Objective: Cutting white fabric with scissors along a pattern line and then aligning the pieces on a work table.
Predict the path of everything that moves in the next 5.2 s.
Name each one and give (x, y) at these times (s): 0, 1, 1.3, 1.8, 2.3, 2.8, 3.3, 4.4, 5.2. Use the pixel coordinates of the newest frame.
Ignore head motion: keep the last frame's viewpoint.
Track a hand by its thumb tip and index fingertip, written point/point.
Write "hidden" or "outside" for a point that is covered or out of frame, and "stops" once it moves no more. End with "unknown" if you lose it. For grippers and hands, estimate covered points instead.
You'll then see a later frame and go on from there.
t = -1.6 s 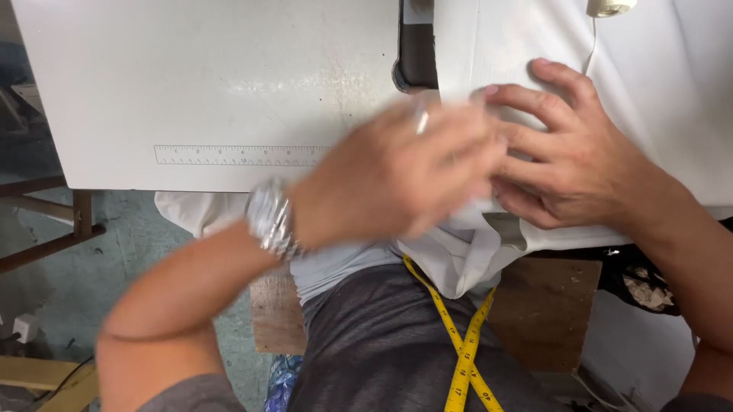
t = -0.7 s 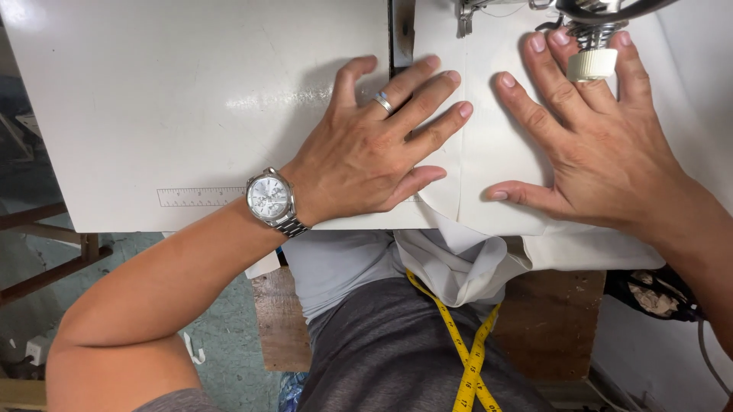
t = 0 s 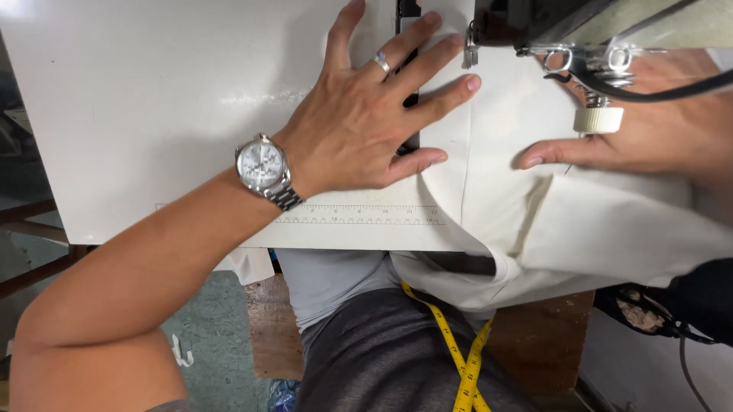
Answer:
white fabric garment: (527, 126) (561, 109) (555, 102) (577, 124) (581, 127) (535, 128) (540, 126) (514, 133) (524, 221)
left hand: (444, 163)/(474, 80) (495, 283)/(531, 288) (530, 279)/(542, 272) (494, 327)/(491, 327) (452, 305)/(437, 298) (425, 338)/(432, 335) (464, 180)/(481, 123) (446, 187)/(474, 110) (450, 185)/(476, 115)
right hand: (525, 164)/(544, 53) (487, 198)/(482, 176) (502, 245)/(497, 185) (518, 212)/(497, 176) (475, 223)/(470, 188) (474, 233)/(459, 189) (487, 226)/(464, 212) (506, 177)/(521, 44) (487, 172)/(502, 139)

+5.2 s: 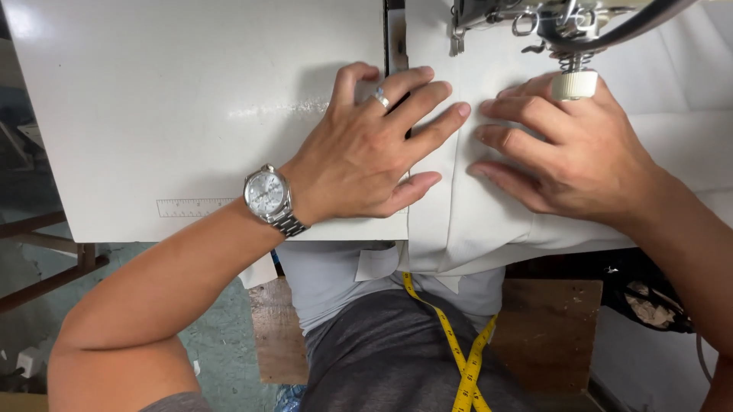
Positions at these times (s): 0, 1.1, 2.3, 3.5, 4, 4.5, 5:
white fabric garment: (510, 212) (503, 129) (552, 117) (558, 157) (555, 133) (553, 137) (523, 153)
left hand: (438, 180)/(458, 110) (436, 177)/(453, 112) (430, 277)/(455, 260) (477, 277)/(465, 276) (458, 272)/(444, 276) (469, 183)/(470, 121) (452, 198)/(466, 129)
right hand: (472, 165)/(484, 133) (499, 162)/(496, 53) (472, 206)/(455, 173) (497, 220)/(474, 175) (476, 219)/(455, 186) (486, 227)/(455, 204) (502, 177)/(509, 75)

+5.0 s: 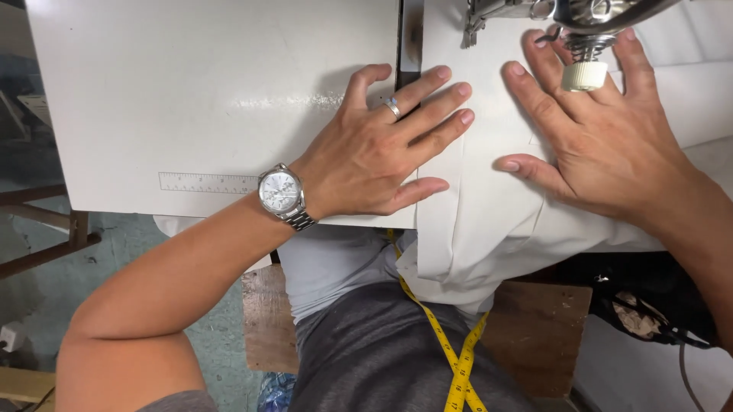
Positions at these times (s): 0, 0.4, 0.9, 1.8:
white fabric garment: (521, 143) (522, 122) (510, 174) (512, 155)
left hand: (448, 185)/(467, 115) (440, 176)/(468, 100) (443, 163)/(471, 95) (444, 154)/(471, 94)
right hand: (499, 166)/(513, 65) (512, 146)/(527, 29) (494, 142)/(500, 64) (511, 97)/(508, 68)

